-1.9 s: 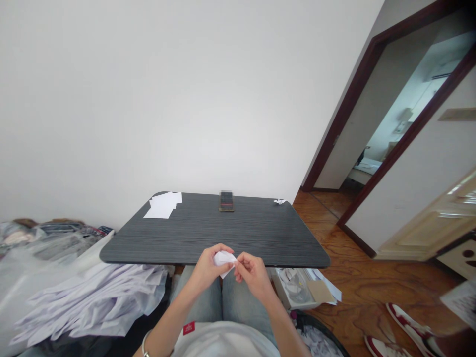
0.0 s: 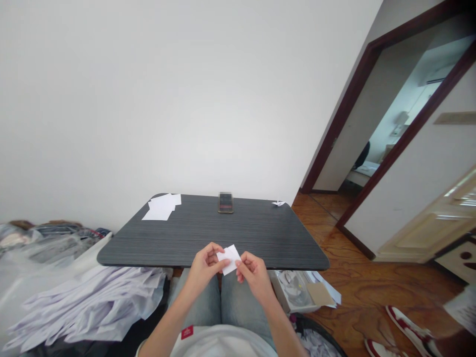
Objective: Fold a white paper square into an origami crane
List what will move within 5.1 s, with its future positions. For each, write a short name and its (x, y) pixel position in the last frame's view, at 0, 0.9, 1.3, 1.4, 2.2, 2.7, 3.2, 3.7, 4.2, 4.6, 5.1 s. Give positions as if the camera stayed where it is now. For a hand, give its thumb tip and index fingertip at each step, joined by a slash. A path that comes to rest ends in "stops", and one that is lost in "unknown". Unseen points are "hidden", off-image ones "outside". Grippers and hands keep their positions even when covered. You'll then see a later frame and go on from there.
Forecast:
folded white origami paper: (229, 259) (226, 256) (227, 257) (228, 258) (225, 261) (225, 260) (227, 255) (228, 251) (231, 243) (231, 245) (230, 247)
left hand: (230, 260)/(223, 254) (226, 252)/(222, 257) (226, 254)/(222, 260) (228, 255)/(223, 262) (228, 251)/(219, 242) (225, 248)/(220, 243) (229, 247)/(225, 238) (224, 243)/(225, 236) (228, 251)/(227, 235) (229, 257)/(229, 256) (228, 255)/(227, 259)
right hand: (235, 260)/(239, 270) (233, 262)/(235, 273) (234, 260)/(234, 271) (235, 259)/(233, 270) (231, 261)/(235, 273) (231, 260)/(234, 273) (233, 255)/(235, 264) (235, 250)/(234, 257) (241, 250)/(239, 249) (237, 258)/(237, 257) (236, 261)/(237, 262)

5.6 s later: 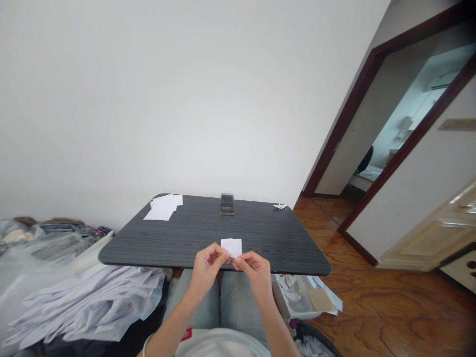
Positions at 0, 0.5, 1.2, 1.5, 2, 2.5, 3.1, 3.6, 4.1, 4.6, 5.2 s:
right hand: (236, 259)/(237, 261) (237, 257)/(239, 261) (237, 255)/(234, 264) (242, 251)/(235, 261) (238, 256)/(235, 265) (237, 256)/(237, 260) (237, 258)/(237, 259) (237, 257)/(237, 259) (242, 252)/(242, 252) (235, 256)/(234, 262) (233, 257)/(233, 266)

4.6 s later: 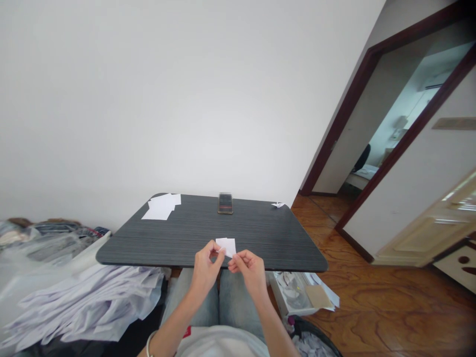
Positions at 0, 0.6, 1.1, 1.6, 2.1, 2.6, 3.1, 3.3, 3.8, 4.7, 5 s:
left hand: (224, 249)/(222, 257) (227, 250)/(224, 258) (229, 254)/(223, 255) (229, 252)/(224, 258) (229, 253)/(225, 260) (230, 253)/(221, 254) (230, 255)/(222, 251) (229, 255)/(222, 251) (231, 259)/(229, 242) (228, 260)/(229, 243) (225, 258)/(227, 241)

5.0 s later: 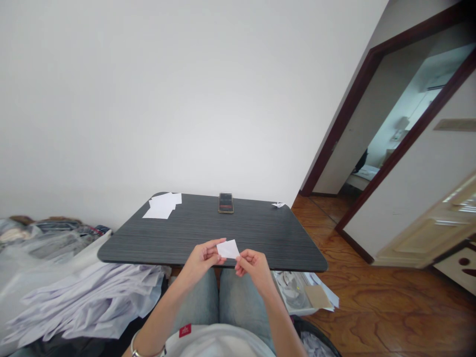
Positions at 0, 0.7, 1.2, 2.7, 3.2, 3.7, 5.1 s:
folded white origami paper: (228, 250) (224, 252) (222, 251) (225, 253) (224, 257) (226, 257) (226, 262)
left hand: (226, 257)/(228, 239) (230, 262)/(230, 240) (231, 258)/(230, 243) (227, 264)/(227, 242) (223, 251)/(227, 244) (230, 255)/(229, 255) (228, 256)/(230, 262)

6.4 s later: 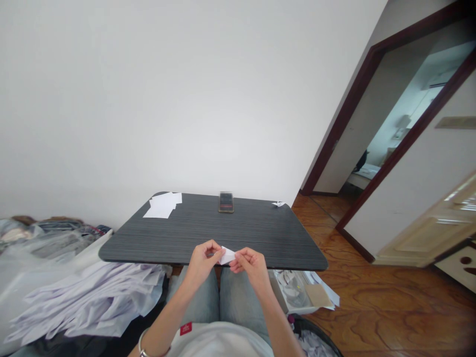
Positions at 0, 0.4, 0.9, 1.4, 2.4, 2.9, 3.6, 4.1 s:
left hand: (226, 250)/(221, 256) (224, 249)/(219, 255) (223, 248)/(219, 255) (227, 250)/(225, 255) (229, 254)/(231, 255) (227, 254)/(230, 258) (228, 256)/(233, 261) (223, 246)/(222, 252)

